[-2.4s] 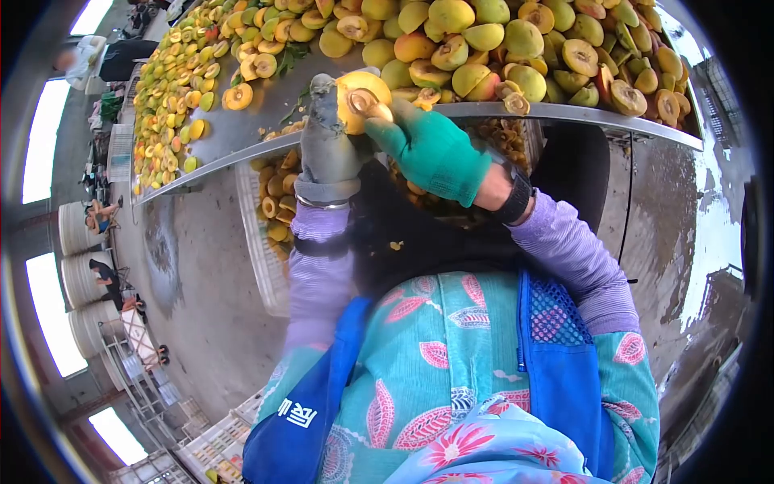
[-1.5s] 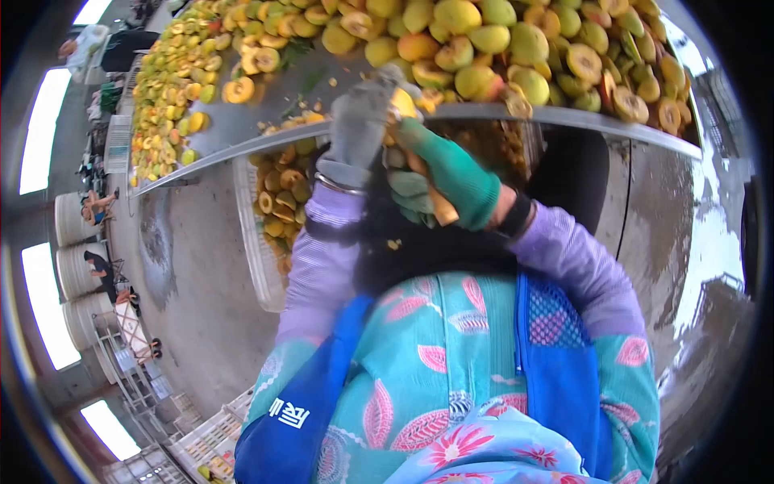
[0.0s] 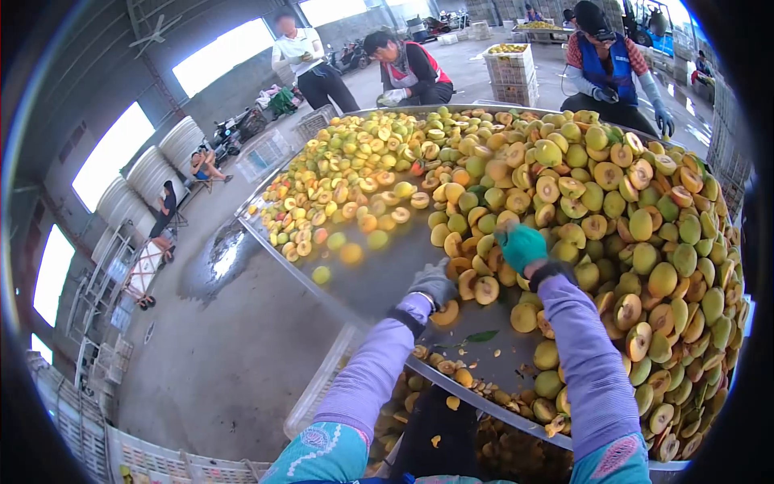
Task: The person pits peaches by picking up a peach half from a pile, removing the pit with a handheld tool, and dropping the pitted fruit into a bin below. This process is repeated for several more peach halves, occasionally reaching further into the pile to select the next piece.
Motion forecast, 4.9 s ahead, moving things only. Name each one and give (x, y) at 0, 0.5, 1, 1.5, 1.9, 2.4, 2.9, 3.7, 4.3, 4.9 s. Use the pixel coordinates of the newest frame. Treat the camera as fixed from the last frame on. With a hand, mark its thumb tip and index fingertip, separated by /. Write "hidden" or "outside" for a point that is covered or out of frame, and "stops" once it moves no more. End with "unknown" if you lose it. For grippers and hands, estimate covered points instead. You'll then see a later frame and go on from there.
wooden-handled pitting tool: (508, 227) (580, 333) (528, 482) (535, 465) (516, 480) (512, 475) outside outside outside (507, 467)
yellow peach half: hidden hidden (503, 451) (519, 470) (515, 461) (516, 466) (533, 455) hidden hidden hidden
yellow peach half: hidden hidden (457, 341) (457, 341) (457, 341) (457, 341) (457, 341) (457, 341) (457, 341) (489, 434)
left hand: (450, 290)/(445, 262) (495, 329)/(484, 312) (510, 453)/(518, 435) (522, 468)/(533, 447) (518, 467)/(524, 446) (517, 454)/(524, 448) (528, 447)/(534, 442) (394, 428)/(387, 416) (377, 384)/(377, 377) (496, 442)/(503, 426)
right hand: (496, 236)/(507, 234) (571, 334)/(574, 340) outside (529, 470)/(529, 468) outside (504, 482)/(502, 481) (513, 477)/(494, 483) (541, 477)/outside (515, 467)/(495, 480) (502, 472)/(499, 472)

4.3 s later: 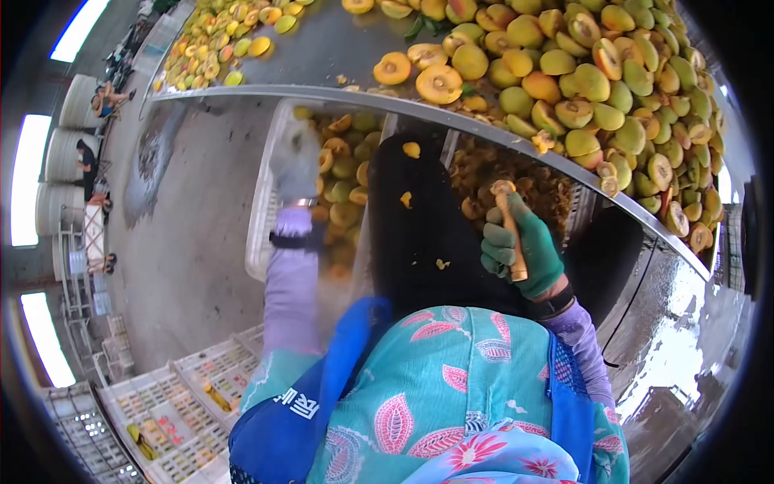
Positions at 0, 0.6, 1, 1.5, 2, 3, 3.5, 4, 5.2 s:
wooden-handled pitting tool: (510, 230) (509, 183) (501, 192) (509, 253) (538, 234) (552, 159) (534, 186) (530, 193) (563, 244)
yellow peach half: (392, 69) (467, 144) (500, 167) (522, 169) hidden hidden hidden hidden hidden
large yellow peach half: (439, 83) (439, 83) (439, 83) (439, 83) (439, 83) (528, 144) (517, 162) (523, 169) (497, 163)
left hand: (310, 134)/(309, 128) (480, 143)/(482, 122) (500, 133)/(514, 143) (541, 148)/(542, 145) (370, 139)/(358, 126) (539, 148)/(544, 131) (520, 151)/(524, 141) (537, 153)/(538, 141) (473, 119)/(522, 133)
right hand: (518, 192)/(499, 214) (507, 186)/(501, 199) (496, 200)/(496, 207) (520, 183)/(497, 206) (547, 197)/(536, 221) (535, 167)/(536, 160) (531, 192)/(526, 201) (533, 190)/(508, 207) (575, 210)/(574, 249)

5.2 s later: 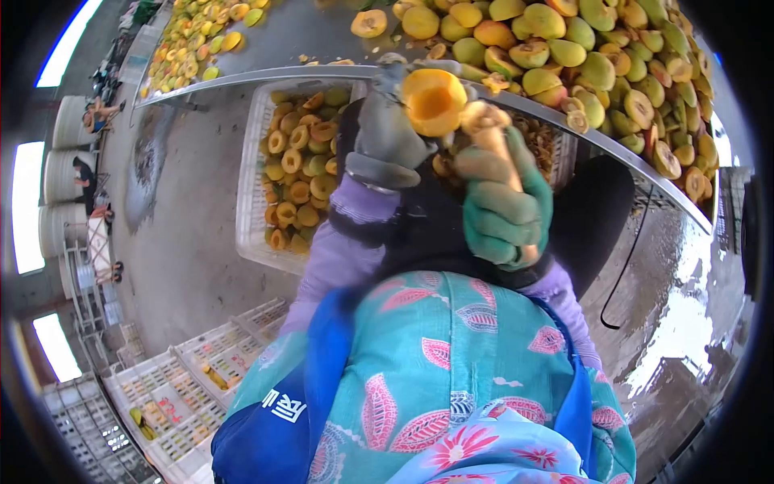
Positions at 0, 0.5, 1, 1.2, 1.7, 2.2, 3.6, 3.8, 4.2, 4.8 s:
wooden-handled pitting tool: (498, 163) (497, 137) (501, 129) (466, 79) (468, 88) (472, 132) (497, 157) (510, 143) (469, 67) (461, 86)
yellow peach half: (369, 23) (369, 23) (400, 39) (444, 64) (466, 69) (480, 51) hidden hidden hidden hidden
yellow peach half: (420, 22) (420, 22) (420, 22) (420, 22) (420, 22) (420, 22) (420, 22) (432, 18) (437, 46) (447, 70)
left hand: (392, 60)/(454, 68) (332, 40)/(317, 36) (400, 47)/(402, 32) (447, 69)/(448, 46) (447, 34)/(458, 43) (472, 26)/(481, 35) (343, 61)/(329, 60) (435, 24)/(437, 0) (437, 19)/(448, 19) (430, 27)/(453, 35)
right hand: (511, 129)/(508, 164) (495, 104)/(471, 123) (492, 87)/(481, 108) (463, 88)/(477, 103) (458, 96)/(470, 109) (471, 70)/(454, 96) (500, 116)/(484, 131) (513, 99)/(491, 122) (465, 72)/(477, 87) (453, 97)/(471, 104)

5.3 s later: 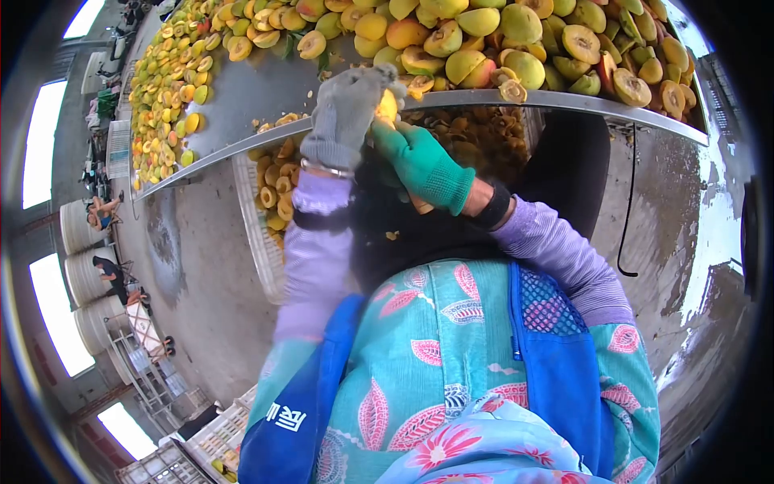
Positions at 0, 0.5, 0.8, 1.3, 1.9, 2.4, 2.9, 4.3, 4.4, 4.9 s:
wooden-handled pitting tool: (405, 169) (401, 161) (434, 152) (389, 92) (413, 125) (418, 120) (429, 185) (439, 150) (440, 136) (363, 77)
yellow peach half: (386, 108) (295, 157) hidden hidden hidden hidden hidden hidden hidden hidden
yellow peach half: hidden hidden hidden (370, 81) (401, 104) (406, 105) (418, 106) hidden hidden hidden
yellow-green peach half: (312, 45) (312, 45) (312, 45) (312, 45) (312, 45) (312, 45) (312, 45) (312, 45) (312, 45) (338, 72)
left hand: (387, 72)/(391, 69) (308, 141)/(302, 132) (343, 37)/(329, 25) (382, 81)/(371, 58) (400, 111)/(396, 84) (386, 86)/(410, 82) (417, 69)/(430, 88) (262, 181)/(265, 191) (258, 123)/(254, 124) (344, 67)/(341, 48)
right hand: (374, 128)/(375, 153) (389, 125)/(383, 166) (421, 105)/(413, 138) (382, 102)/(404, 106) (408, 138)/(425, 141) (409, 130)/(418, 142) (415, 121)/(401, 152) (424, 98)/(416, 124) (430, 94)/(416, 121) (360, 91)/(384, 90)

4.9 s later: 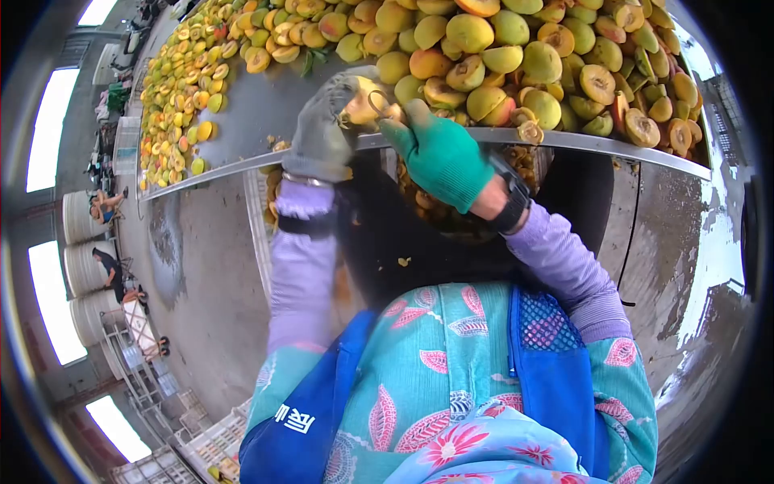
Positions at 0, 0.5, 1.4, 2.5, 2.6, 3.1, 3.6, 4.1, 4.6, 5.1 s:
wooden-handled pitting tool: (391, 113) (402, 136) (434, 191) (426, 196) (428, 199) (438, 190) (434, 199) (439, 206) (476, 214) (475, 155)
yellow-green peach half: (364, 103) (386, 125) (434, 113) (423, 118) (426, 123) (431, 129) (432, 137) (433, 136) (378, 149) hidden
left hand: (371, 99)/(368, 77) (382, 111)/(391, 99) (445, 99)/(454, 88) (426, 114)/(438, 100) (428, 106)/(436, 93) (438, 131)/(454, 114) (442, 106)/(449, 132) (437, 103)/(458, 122) (337, 121)/(385, 117) (343, 119)/(327, 110)
right hand: (387, 127)/(409, 126) (395, 149)/(416, 148) (425, 128)/(408, 165) (413, 140)/(400, 176) (415, 140)/(403, 173) (426, 136)/(413, 164) (422, 146)/(412, 179) (425, 150)/(419, 182) (457, 153)/(441, 178) (461, 97)/(449, 134)

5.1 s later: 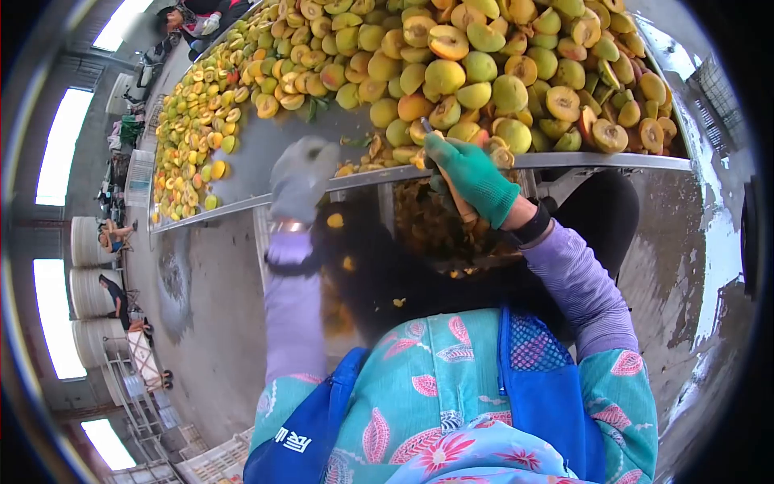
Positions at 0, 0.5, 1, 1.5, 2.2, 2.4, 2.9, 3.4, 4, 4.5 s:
wooden-handled pitting tool: (449, 179) (432, 141) (426, 120) (399, 170) (402, 180) (409, 229) (409, 221) (435, 227) (402, 160) (400, 184)
yellow peach half: (385, 113) (385, 113) (387, 135) (379, 164) (393, 165) (389, 169) (397, 158) hidden hidden hidden
yellow-green peach half: (399, 133) (399, 133) (399, 133) (399, 133) (399, 133) (399, 133) (399, 133) (399, 133) (372, 143) (391, 167)
left hand: (341, 157)/(328, 150) (365, 124)/(362, 115) (392, 147)/(396, 116) (347, 147)/(377, 139) (384, 156)/(386, 145) (370, 140)/(388, 147) (390, 130)/(412, 147) (321, 174)/(323, 170) (349, 130)/(382, 117) (364, 139)/(393, 140)
right hand: (432, 132)/(427, 164) (424, 140)/(424, 160) (414, 118)/(413, 138) (392, 186)/(414, 179) (391, 195)/(412, 191) (378, 191)/(388, 214) (382, 174)/(377, 203) (418, 192)/(415, 216) (396, 170)/(413, 174) (390, 191)/(403, 191)

